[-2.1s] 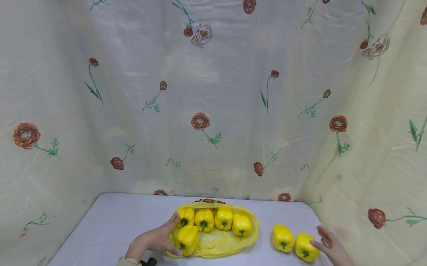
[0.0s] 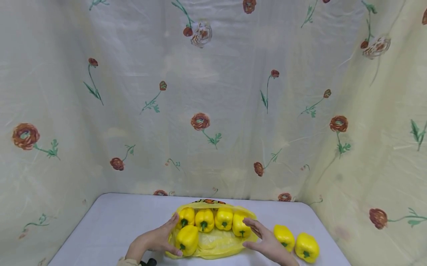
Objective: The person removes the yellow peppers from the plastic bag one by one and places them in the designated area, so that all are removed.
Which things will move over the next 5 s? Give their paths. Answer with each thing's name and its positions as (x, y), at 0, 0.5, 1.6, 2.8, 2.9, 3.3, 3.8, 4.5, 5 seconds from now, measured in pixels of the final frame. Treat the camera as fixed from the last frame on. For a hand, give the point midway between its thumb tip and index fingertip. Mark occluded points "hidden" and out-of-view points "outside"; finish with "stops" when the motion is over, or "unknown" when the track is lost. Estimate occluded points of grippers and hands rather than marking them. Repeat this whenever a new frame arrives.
right hand: (245, 222) (232, 230) (220, 233) (202, 228) (200, 228) (197, 228) (195, 230) (197, 231) (200, 230)

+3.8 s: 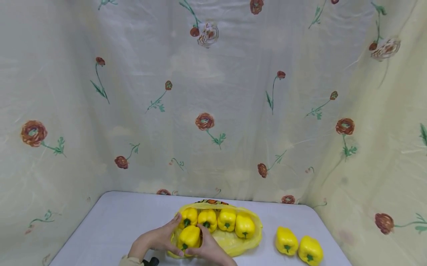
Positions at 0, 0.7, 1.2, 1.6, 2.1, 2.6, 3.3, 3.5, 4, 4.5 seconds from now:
yellow bell pepper: (189, 238) (192, 239) (195, 239) (201, 240) (209, 242) (225, 244) (242, 247) (248, 248) (261, 252) (269, 255)
right hand: (198, 230) (200, 231) (202, 231) (208, 230) (215, 233) (230, 234) (247, 236) (252, 237) (263, 240) (273, 245)

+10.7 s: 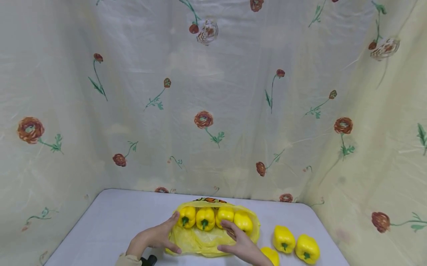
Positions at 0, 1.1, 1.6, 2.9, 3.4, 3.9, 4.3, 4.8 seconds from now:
right hand: (223, 224) (240, 211) (244, 209) (247, 207) (246, 204) (245, 206) (245, 209) (245, 213)

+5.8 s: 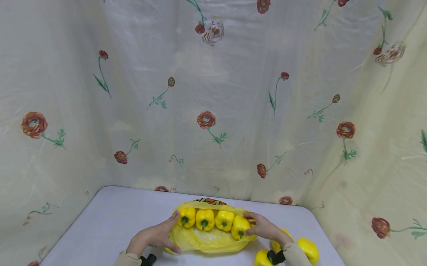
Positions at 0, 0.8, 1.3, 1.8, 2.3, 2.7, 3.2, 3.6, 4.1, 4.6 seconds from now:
yellow bell pepper: (240, 228) (240, 234) (240, 239) (240, 237) (240, 237) (240, 237) (239, 236) stops
right hand: (245, 218) (243, 224) (242, 229) (244, 229) (245, 229) (245, 227) (243, 227) stops

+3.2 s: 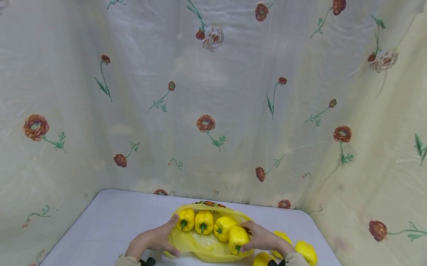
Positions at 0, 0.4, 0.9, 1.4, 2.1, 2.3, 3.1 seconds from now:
yellow bell pepper: (238, 239) (238, 238) (238, 238) (240, 236) (251, 233) (256, 236) (275, 246)
right hand: (242, 230) (241, 229) (240, 229) (241, 227) (253, 223) (258, 224) (277, 234)

